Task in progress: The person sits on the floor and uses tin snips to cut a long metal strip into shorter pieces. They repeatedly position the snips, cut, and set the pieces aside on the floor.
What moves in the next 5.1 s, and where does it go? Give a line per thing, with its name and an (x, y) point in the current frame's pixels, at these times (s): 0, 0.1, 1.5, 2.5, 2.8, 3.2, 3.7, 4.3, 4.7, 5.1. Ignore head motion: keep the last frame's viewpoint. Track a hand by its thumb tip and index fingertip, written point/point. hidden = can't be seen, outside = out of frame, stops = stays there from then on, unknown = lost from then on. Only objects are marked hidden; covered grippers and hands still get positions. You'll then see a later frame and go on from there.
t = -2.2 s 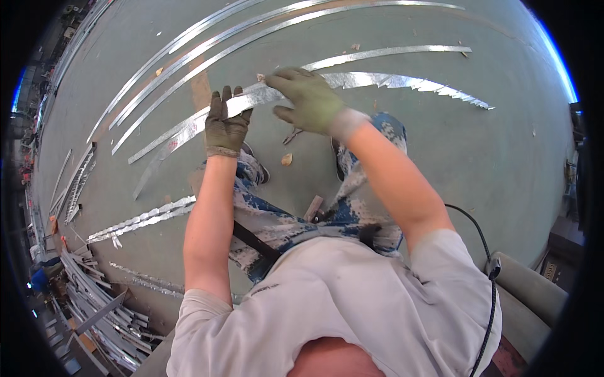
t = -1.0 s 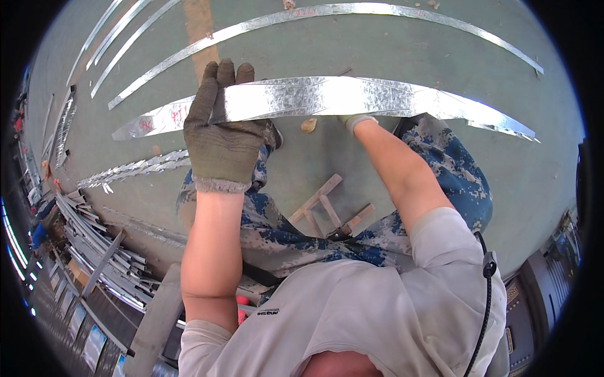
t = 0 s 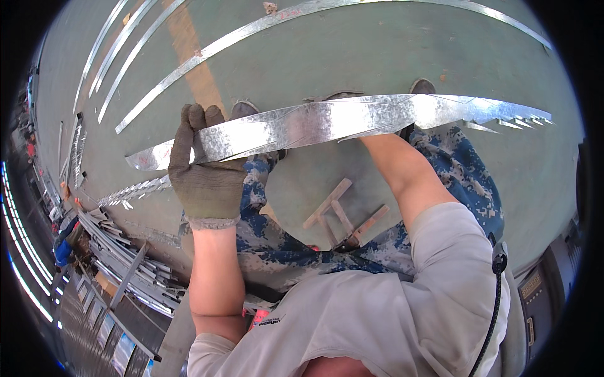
long shiny metal strip with notched edge and red numbers: (335, 119) (337, 115) (342, 81) (349, 88) (347, 89) (347, 92) (347, 90) (354, 90) (354, 88) (347, 86)
metal pliers (snips): hidden hidden (377, 245) (386, 235) (386, 224) (385, 227) (385, 245) (414, 250) (423, 262) (390, 310)
left hand: (183, 131)/(188, 111) (182, 129)/(186, 110) (190, 101)/(193, 88) (193, 110)/(192, 96) (191, 110)/(192, 98) (192, 112)/(191, 99) (176, 112)/(189, 104) (167, 125)/(178, 116) (170, 122)/(180, 112) (181, 112)/(192, 101)
right hand: (338, 116)/(339, 104) (336, 115)/(337, 103) (367, 187)/(360, 184) (369, 179)/(363, 175) (368, 178)/(365, 178) (369, 177)/(368, 176) (361, 186)/(354, 191) (373, 207)/(344, 218) (383, 204)/(354, 221) (392, 201)/(357, 211)

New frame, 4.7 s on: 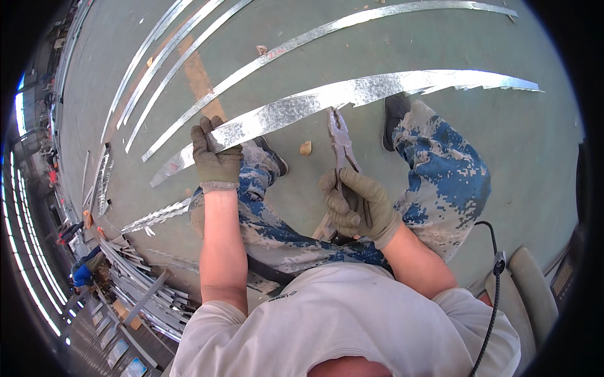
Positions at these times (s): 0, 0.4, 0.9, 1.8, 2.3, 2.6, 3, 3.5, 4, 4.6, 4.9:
long shiny metal strip with notched edge and red numbers: (328, 96) (317, 92) (297, 94) (283, 104) (283, 104) (284, 104) (283, 109) (282, 114) (277, 110) stops
metal pliers (snips): (343, 151) (348, 151) (350, 162) (315, 155) (312, 154) (311, 153) (309, 162) (299, 165) (308, 161) (313, 159) (312, 154)
left hand: (191, 131)/(198, 124) (199, 123)/(206, 116) (205, 115)/(213, 106) (206, 119)/(216, 108) (206, 119)/(218, 106) (207, 120)/(218, 107) (203, 124)/(213, 112) (200, 131)/(209, 120) (206, 125)/(217, 114) (221, 118)/(236, 103) (220, 116)/(233, 104)
right hand: (350, 168)/(325, 182) (357, 163)/(326, 173) (342, 174)/(331, 171) (308, 172)/(311, 171) (305, 171)/(308, 172) (305, 172)/(306, 170) (300, 177)/(298, 181) (304, 182)/(285, 193) (314, 175)/(293, 181) (306, 178)/(309, 170) (303, 171)/(308, 169)

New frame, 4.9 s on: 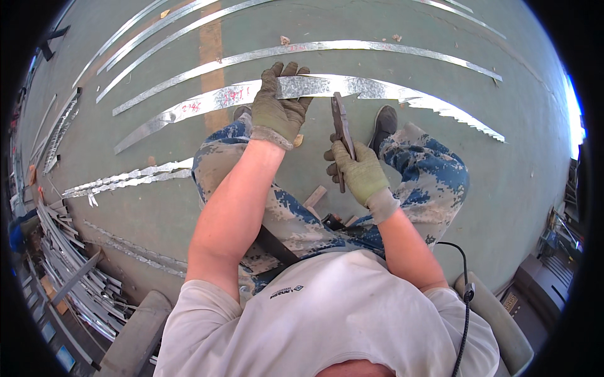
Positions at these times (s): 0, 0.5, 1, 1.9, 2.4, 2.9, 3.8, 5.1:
long shiny metal strip with notched edge and red numbers: (319, 86) (321, 87) (334, 87) (337, 78) (317, 68) (353, 71) (345, 75) (344, 84)
metal pliers (snips): (343, 131) (337, 133) (335, 129) (351, 120) (407, 113) (392, 142) (370, 123) (367, 127)
left hand: (266, 69)/(279, 65) (266, 73)/(278, 68) (264, 72)/(276, 67) (270, 64)/(282, 59) (252, 62)/(267, 58) (286, 54)/(299, 55) (290, 59)/(301, 58) (279, 68)/(290, 67)
right hand: (334, 142)/(330, 146) (326, 139)/(317, 152) (326, 141)/(313, 152) (350, 134)/(326, 138) (415, 130)/(394, 129) (389, 152)/(375, 151) (361, 135)/(358, 137) (368, 148)/(345, 141)

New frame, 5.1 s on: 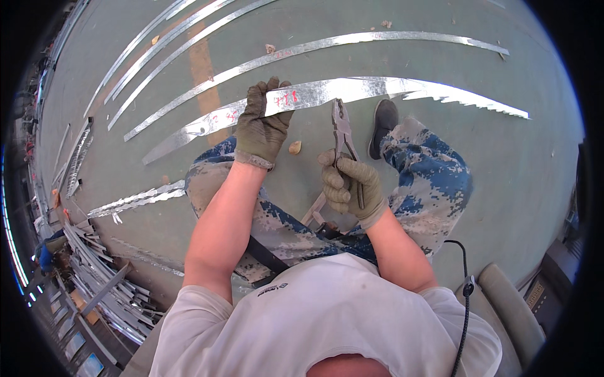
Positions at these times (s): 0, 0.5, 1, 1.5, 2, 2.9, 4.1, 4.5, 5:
long shiny metal strip with notched edge and red numbers: (319, 92) (313, 88) (313, 89) (308, 91) (306, 93) (309, 93) (332, 88) (338, 83) (321, 96)
metal pliers (snips): (343, 138) (346, 149) (336, 138) (346, 141) (346, 136) (338, 139) (339, 135) (365, 137) (372, 142)
left hand: (250, 90)/(260, 86) (259, 84)/(270, 81) (269, 82)/(280, 80) (269, 82)/(282, 80) (270, 84)/(282, 80) (268, 85)/(278, 81) (253, 93)/(269, 85) (245, 92)/(266, 83) (273, 86)/(294, 79)
right hand: (346, 159)/(320, 155) (335, 165)/(323, 159) (331, 161)/(328, 161) (339, 156)/(339, 158) (338, 150)/(338, 149) (327, 153)/(324, 159) (345, 156)/(317, 155) (372, 158)/(344, 156) (369, 160)/(347, 149)

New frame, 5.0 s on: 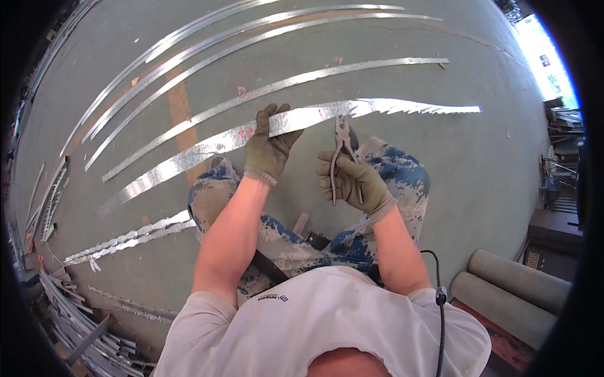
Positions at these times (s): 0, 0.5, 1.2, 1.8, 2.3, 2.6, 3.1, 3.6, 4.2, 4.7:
long shiny metal strip with notched edge and red numbers: (297, 119) (287, 122) (281, 127) (282, 127) (280, 128) (281, 128) (283, 130) (280, 125) (303, 126) (309, 145)
metal pliers (snips): (343, 147) (319, 163) (311, 161) (309, 161) (310, 161) (310, 162) (304, 162) (319, 152) (324, 158) (334, 173)
left hand: (259, 113)/(274, 108) (260, 115)/(274, 110) (265, 116)/(277, 112) (265, 116)/(276, 112) (265, 118)/(277, 112) (264, 118)/(277, 113) (258, 124)/(270, 117) (259, 127)/(268, 112) (242, 131)/(251, 119) (253, 151)/(262, 138)
right hand: (343, 160)/(323, 157) (316, 177)/(311, 176) (307, 174)/(306, 174) (302, 177)/(302, 176) (304, 177)/(305, 183) (305, 179)/(304, 187) (313, 180)/(297, 189) (329, 170)/(307, 174) (335, 175)/(317, 185) (339, 181)/(321, 195)

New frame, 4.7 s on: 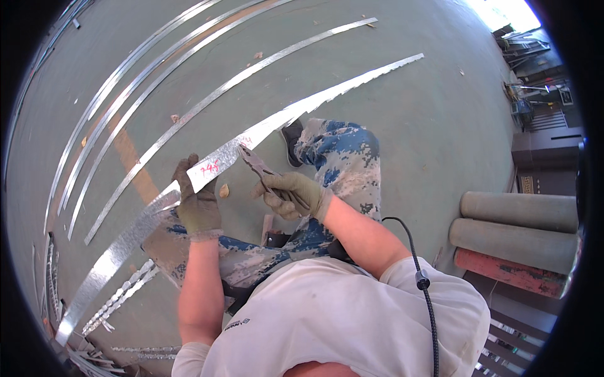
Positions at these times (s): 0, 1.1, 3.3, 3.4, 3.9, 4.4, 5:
long shiny metal strip with notched edge and red numbers: (231, 151) (218, 164) (221, 165) (220, 164) (227, 161) (216, 165) (201, 176)
metal pliers (snips): (261, 170) (270, 178) (262, 185) (262, 182) (255, 182) (260, 177) (246, 201)
left hand: (178, 176)/(186, 161) (199, 162)/(203, 153) (195, 171)/(202, 161) (195, 171)/(203, 161) (187, 176)/(198, 164) (174, 180)/(183, 169) (176, 175)/(191, 160)
right hand: (269, 176)/(256, 196) (268, 191)/(269, 193) (265, 186)/(259, 206) (266, 186)/(262, 207) (268, 187)/(260, 212) (268, 179)/(254, 200) (245, 216)/(249, 223)

